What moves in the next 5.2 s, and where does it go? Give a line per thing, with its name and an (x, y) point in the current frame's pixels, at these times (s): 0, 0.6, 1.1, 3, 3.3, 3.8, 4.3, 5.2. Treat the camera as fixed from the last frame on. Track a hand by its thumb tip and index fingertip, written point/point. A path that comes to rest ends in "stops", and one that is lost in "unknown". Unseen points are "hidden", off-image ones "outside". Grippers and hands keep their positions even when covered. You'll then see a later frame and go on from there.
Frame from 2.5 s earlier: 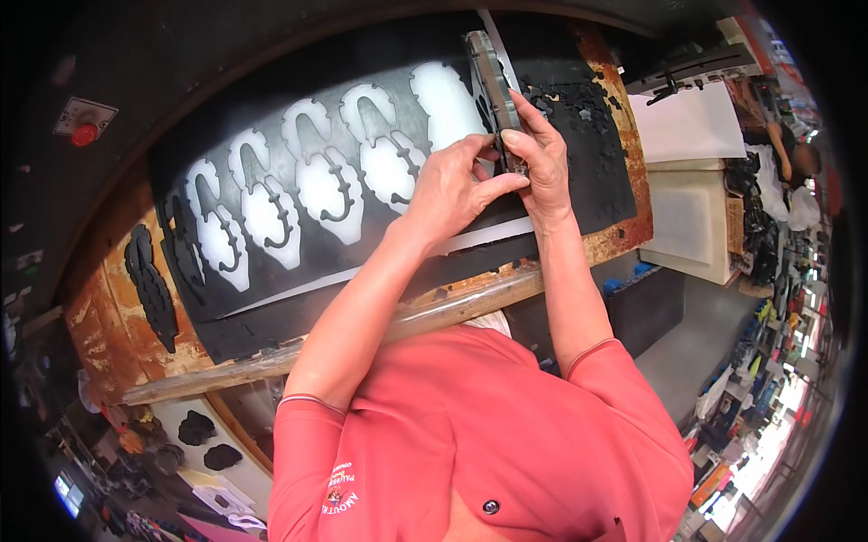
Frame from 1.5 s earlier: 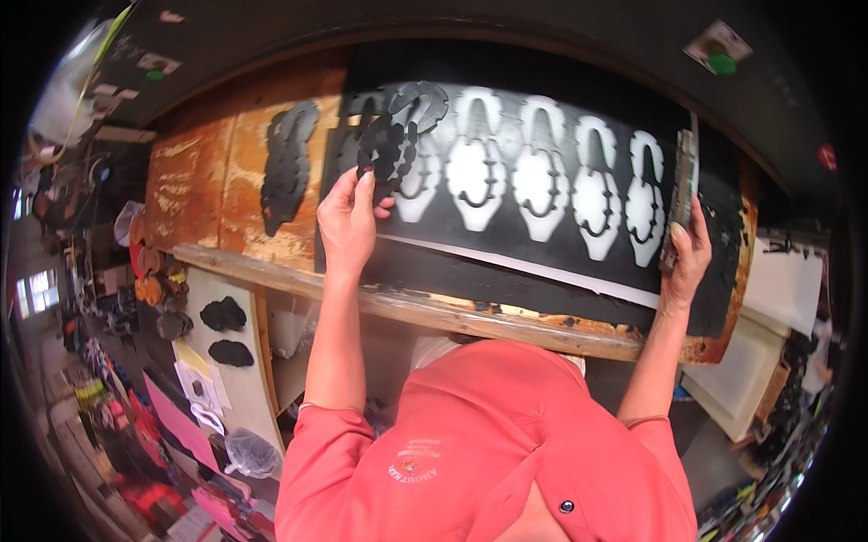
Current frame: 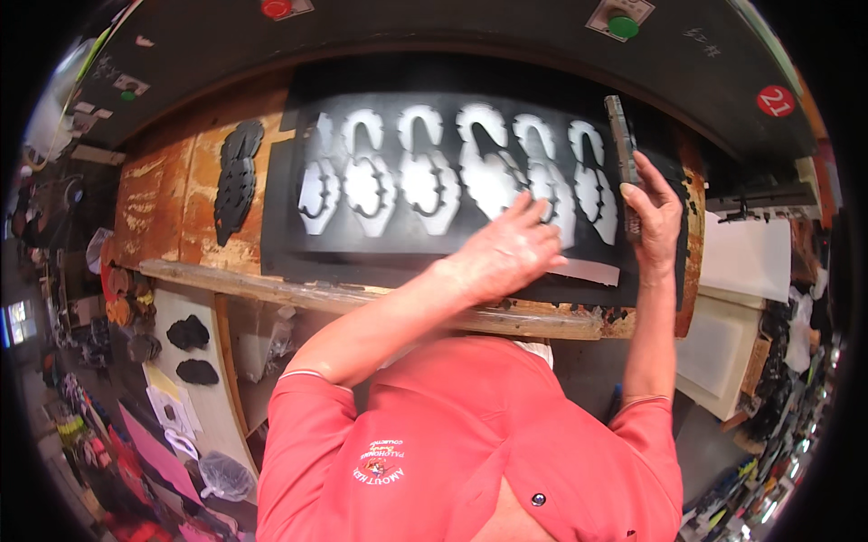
metal sole-shaped cutting die: (624, 163) (603, 175) (601, 209) (340, 132) (333, 142) (331, 158) stops
large black material sheet: (461, 176) (468, 185) (471, 193) (449, 173) (449, 173) (435, 197) (454, 215) (436, 207)
worn wooden sliding board: (407, 196) (407, 196) (407, 196) (407, 196) (407, 196) (420, 202) (436, 180) (388, 186)
left hand: (559, 261)/(546, 246) (455, 247)/(448, 204) (339, 192)/(332, 162) (325, 227)/(315, 183) (326, 234)/(314, 190) (310, 253)/(314, 261) (309, 235)/(306, 249) (314, 232)/(307, 250)
right hand: (625, 187)/(632, 156) (588, 217)/(610, 182) (577, 252)/(606, 216) (350, 191)/(367, 134) (333, 198)/(355, 140) (447, 201)/(451, 204) (644, 158)/(636, 163) (544, 233)/(548, 237)

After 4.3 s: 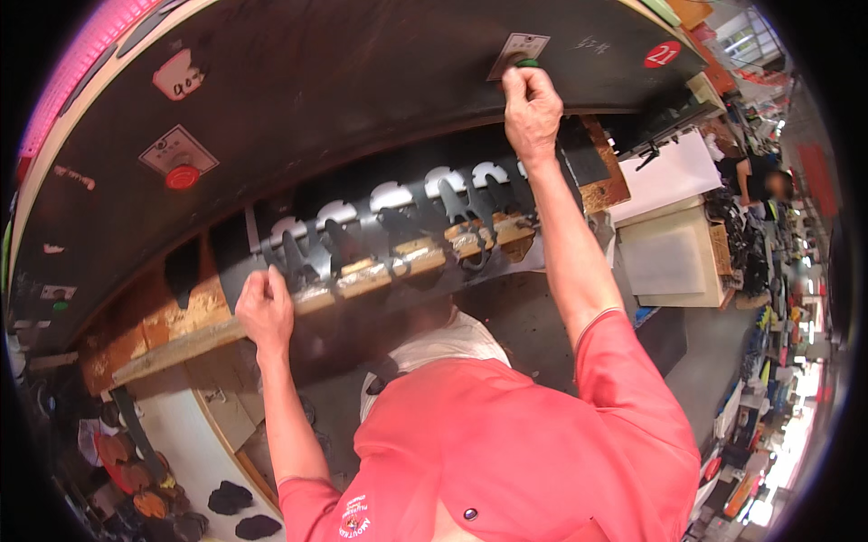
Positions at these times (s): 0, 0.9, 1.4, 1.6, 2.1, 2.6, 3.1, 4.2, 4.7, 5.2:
metal sole-shaped cutting die: (277, 176) (277, 176) (277, 176) (273, 165) (287, 146) (298, 140) (301, 141) (304, 141) (327, 135) (326, 144)
large black material sheet: (393, 190) (375, 200) (355, 181) (369, 143) stops
worn wooden sliding board: (359, 217) (323, 222) (292, 228) (277, 216) (277, 216) (277, 216) (277, 216) (277, 216) (277, 216) (292, 215)
black scalloped cut piece: hidden hidden hidden hidden hidden hidden (263, 192) (198, 229) (191, 249) (191, 249)
left hand: (271, 268)/(271, 285) (276, 261)/(274, 282) (286, 268)/(285, 276) (270, 234)/(263, 212) (285, 220)/(267, 193) (320, 186)/(321, 173) (239, 231)/(244, 229) (182, 266)/(195, 267) (202, 241)/(206, 248) (305, 281)/(298, 278)
right hand: (510, 74)/(507, 83) (470, 185)/(475, 189) (411, 163)/(412, 156) (299, 198)/(305, 153) (306, 182)/(313, 145) (320, 160)/(321, 140) (323, 161)/(326, 140) (323, 165)/(327, 139) (333, 185)/(341, 138) (337, 193)/(336, 148)

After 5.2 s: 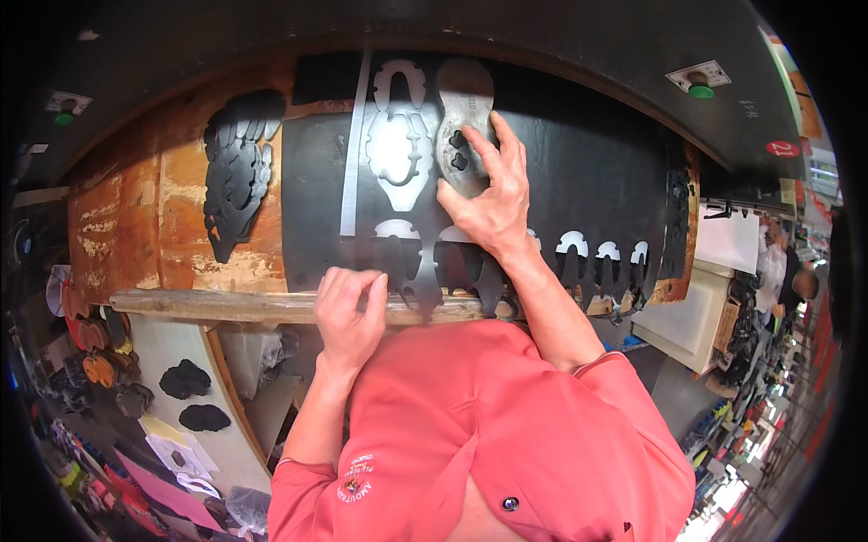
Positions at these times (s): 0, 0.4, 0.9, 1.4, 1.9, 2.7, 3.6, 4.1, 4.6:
metal sole-shaped cutting die: (465, 125) (463, 157) hidden hidden hidden (457, 186) (614, 185) (703, 226) (654, 202)
large black material sheet: (536, 183) (544, 198) (505, 187) (483, 169) (475, 154) (499, 213) (481, 191) stops
worn wooden sliding board: (387, 190) (422, 200) (454, 196) (432, 178) (432, 168) (410, 243) (471, 202) stops
left hand: (381, 275)/(377, 276) (374, 260)/(371, 267) (337, 203)/(330, 209) (332, 186)/(324, 199) (333, 180)/(325, 194) (378, 263)/(373, 263) (403, 152)/(404, 131) (408, 151)/(399, 143) (424, 157)/(416, 144)
right hand: (449, 182)/(470, 129) (452, 186)/(489, 133) (711, 172)/(697, 165) (607, 182)/(603, 188) (561, 181)/(560, 185) (491, 229)/(522, 185) (638, 205)/(610, 163) (716, 256)/(707, 208) (653, 216)/(653, 195)

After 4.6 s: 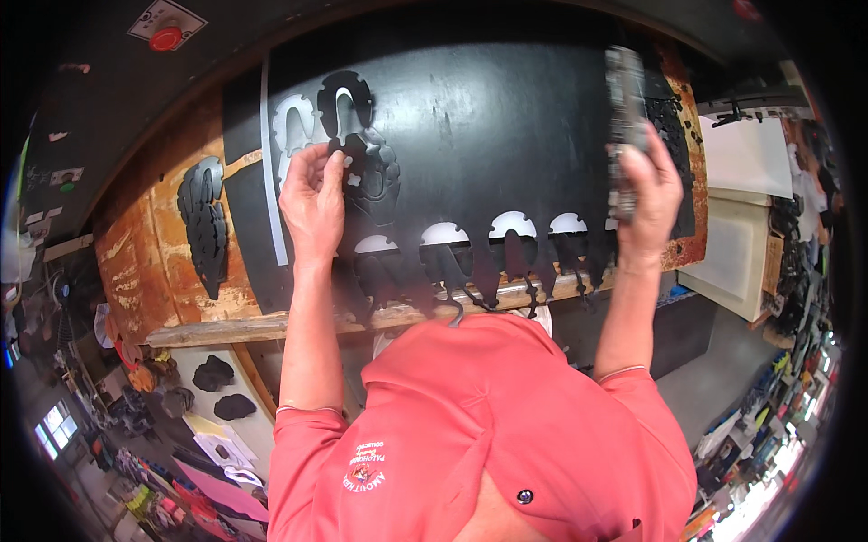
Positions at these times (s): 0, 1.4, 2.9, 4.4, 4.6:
metal sole-shaped cutting die: (624, 133) (476, 110) (436, 138) stops
large black material sheet: (454, 163) (454, 163) (471, 179) (459, 192) (439, 163)
worn wooden sliding board: (393, 190) (393, 190) (391, 206) (378, 225) (367, 214)
black scalloped cut piece: (358, 140) (209, 192) (209, 214) stops
left hand: (338, 157)/(332, 145) (197, 200)/(185, 188) (399, 264)/(387, 277) (403, 267)/(385, 285) (403, 243)/(388, 250)
right hand: (626, 151)/(629, 125) (470, 168)/(487, 111) (488, 134)/(502, 109) (558, 198)/(561, 193) (469, 179)/(490, 129)

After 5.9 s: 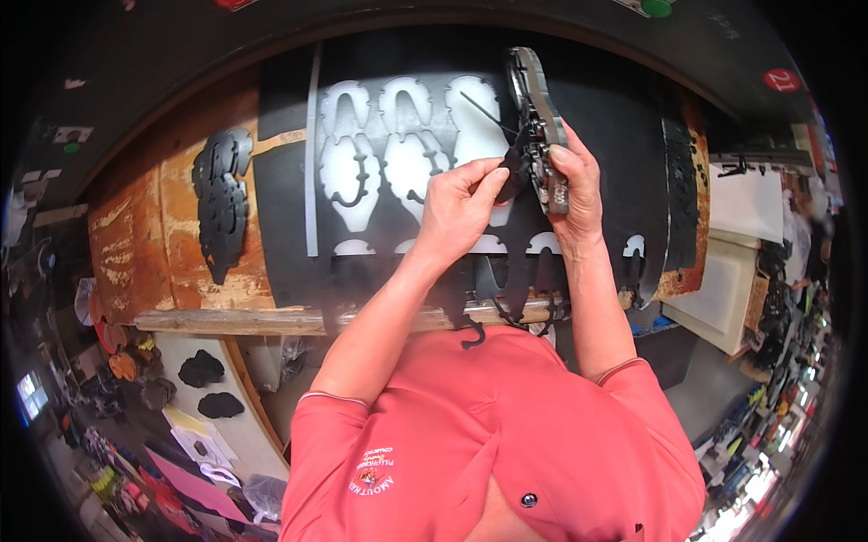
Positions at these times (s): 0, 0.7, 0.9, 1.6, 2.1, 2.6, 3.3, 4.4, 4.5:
metal sole-shaped cutting die: (538, 129) (542, 130) (537, 129) (523, 128) (520, 132) (525, 155) hidden (520, 154) (515, 151)
large black material sheet: (481, 156) (481, 156) (481, 156) (481, 156) (481, 156) (493, 199) (494, 230) (479, 180) (479, 180)
worn wooden sliding board: (400, 183) (400, 183) (400, 183) (400, 183) (400, 183) (443, 211) (446, 215) (426, 193) (426, 193)
black scalloped cut piece: (515, 152) (232, 184) (219, 197) stops
left hand: (504, 177)/(505, 165) (217, 227)/(209, 225) (353, 188)/(324, 150) (375, 181)/(356, 137) (368, 181)/(364, 150) (452, 282)/(446, 288) (445, 261)/(433, 270) (470, 233)/(470, 210) (479, 215)/(481, 184)
right hand: (551, 150)/(540, 113) (555, 154)/(544, 116) (552, 153)/(544, 116) (504, 177)/(531, 130) (505, 187)/(532, 129) (518, 196)/(552, 146) (600, 231)/(602, 240) (520, 187)/(550, 140) (499, 181)/(533, 126)

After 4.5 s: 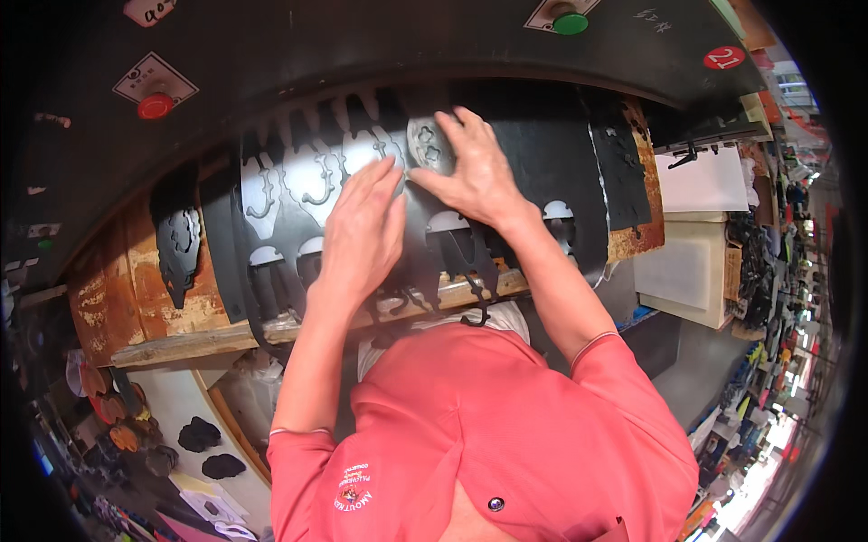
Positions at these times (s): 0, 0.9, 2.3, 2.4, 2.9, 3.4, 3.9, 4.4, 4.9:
metal sole-shaped cutting die: (430, 140) (469, 115) (499, 115) (497, 110) (486, 116) (497, 143) stops
large black material sheet: (416, 196) (416, 196) (416, 196) (416, 196) (416, 196) (417, 194) (429, 233) (436, 226) (435, 201)
worn wooden sliding board: (366, 210) (366, 210) (366, 210) (366, 210) (366, 210) (372, 196) (379, 204) (384, 207) (377, 204)
left hand: (401, 202)/(397, 171) (491, 174)/(470, 164) (164, 262)/(153, 259) (178, 243)/(169, 236) (335, 262)/(340, 261) (385, 277)/(380, 287) (381, 264)/(370, 284) (383, 266)/(370, 285) (387, 281)/(371, 296)
right hand: (420, 170)/(444, 114) (479, 135)/(473, 109) (499, 143)/(507, 107) (488, 149)/(508, 106) (477, 166)/(502, 117) (538, 136)/(548, 129) (531, 197)/(534, 204) (522, 202)/(525, 202) (547, 190)/(542, 199)

